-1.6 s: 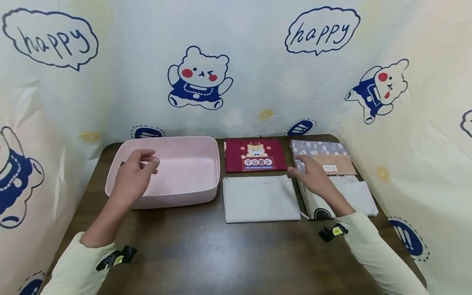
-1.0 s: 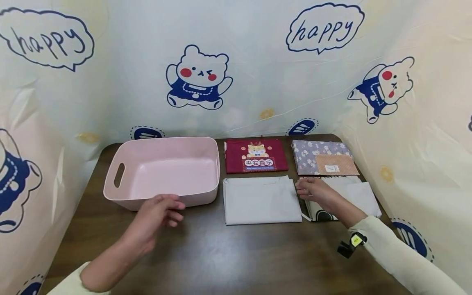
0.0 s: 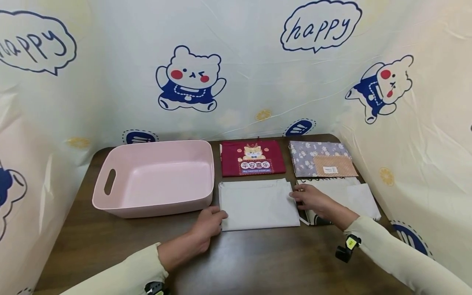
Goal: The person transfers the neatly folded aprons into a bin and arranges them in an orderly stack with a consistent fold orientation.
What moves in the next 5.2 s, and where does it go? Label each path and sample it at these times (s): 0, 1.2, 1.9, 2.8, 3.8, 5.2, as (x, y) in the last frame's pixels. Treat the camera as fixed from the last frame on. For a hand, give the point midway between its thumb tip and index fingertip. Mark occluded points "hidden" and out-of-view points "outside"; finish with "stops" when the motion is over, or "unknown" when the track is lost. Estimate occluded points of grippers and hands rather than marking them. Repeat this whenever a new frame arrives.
plain white folded apron: (258, 204) (258, 210) (260, 208) (267, 204) (269, 203) (260, 195)
left hand: (216, 211) (220, 212) (222, 208) (228, 206) (229, 206) (214, 193)
right hand: (286, 192) (284, 197) (286, 196) (294, 187) (296, 184) (290, 181)

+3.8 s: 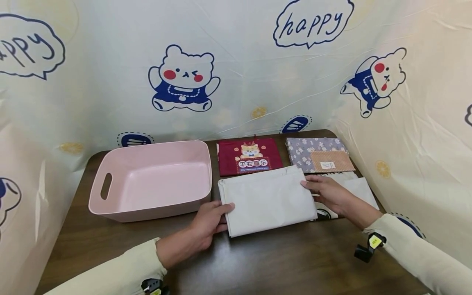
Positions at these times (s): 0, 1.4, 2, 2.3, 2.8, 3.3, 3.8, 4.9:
plain white folded apron: (267, 202) (258, 193) (247, 186) (241, 183) (230, 179) (222, 179) (212, 178) (196, 177)
left hand: (227, 205) (212, 193) (200, 187) (194, 183) (182, 175) (172, 174) (161, 173) (143, 173)
right hand: (293, 181) (288, 178) (278, 169) (273, 168) (267, 165) (259, 165) (251, 164) (235, 160)

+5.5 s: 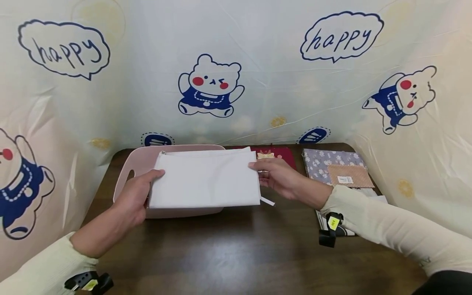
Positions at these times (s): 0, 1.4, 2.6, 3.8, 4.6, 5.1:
plain white folded apron: (206, 178) (184, 174) (168, 171) (171, 172) (175, 176) (177, 179)
left hand: (150, 170) (126, 169) (110, 167) (110, 169) (121, 177) (124, 181)
right hand: (242, 166) (220, 160) (202, 159) (204, 160) (208, 163) (208, 165)

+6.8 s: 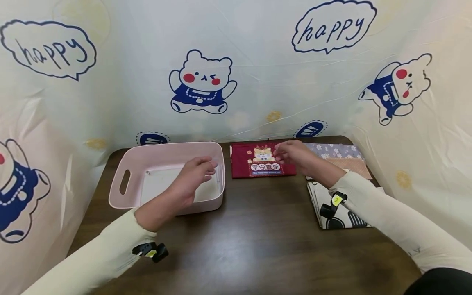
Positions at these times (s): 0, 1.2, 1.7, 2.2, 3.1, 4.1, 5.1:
red folded apron with cartoon print: (263, 159) (263, 159) (262, 160) (264, 165) (271, 170) (286, 172) (277, 167)
left hand: (206, 162) (235, 158) (232, 163) (231, 167) (234, 166) (250, 167) (236, 156)
right hand: (268, 150) (282, 155) (282, 158) (282, 162) (289, 165) (307, 168) (302, 163)

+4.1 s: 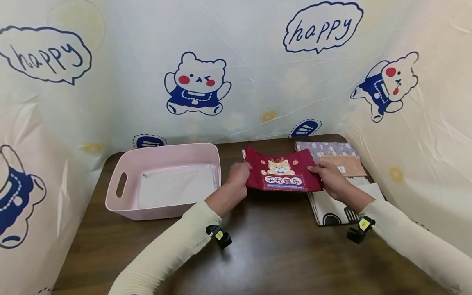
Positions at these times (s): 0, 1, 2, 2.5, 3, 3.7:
red folded apron with cartoon print: (281, 170) (272, 165) (260, 164) (250, 165) (236, 168) (213, 171)
left hand: (246, 167) (231, 155) (214, 161) (203, 163) (190, 167) (167, 169)
right hand: (302, 166) (296, 161) (288, 161) (278, 163) (266, 163) (244, 164)

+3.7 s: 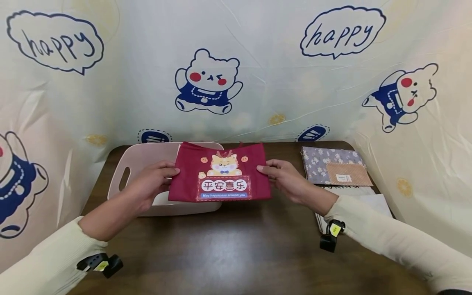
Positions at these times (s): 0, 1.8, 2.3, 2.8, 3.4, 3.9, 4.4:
red folded apron with cartoon print: (221, 172) (166, 174) (165, 174) (182, 185) stops
right hand: (252, 167) (200, 170) (200, 169) (209, 165) (229, 169) (273, 178) (321, 193)

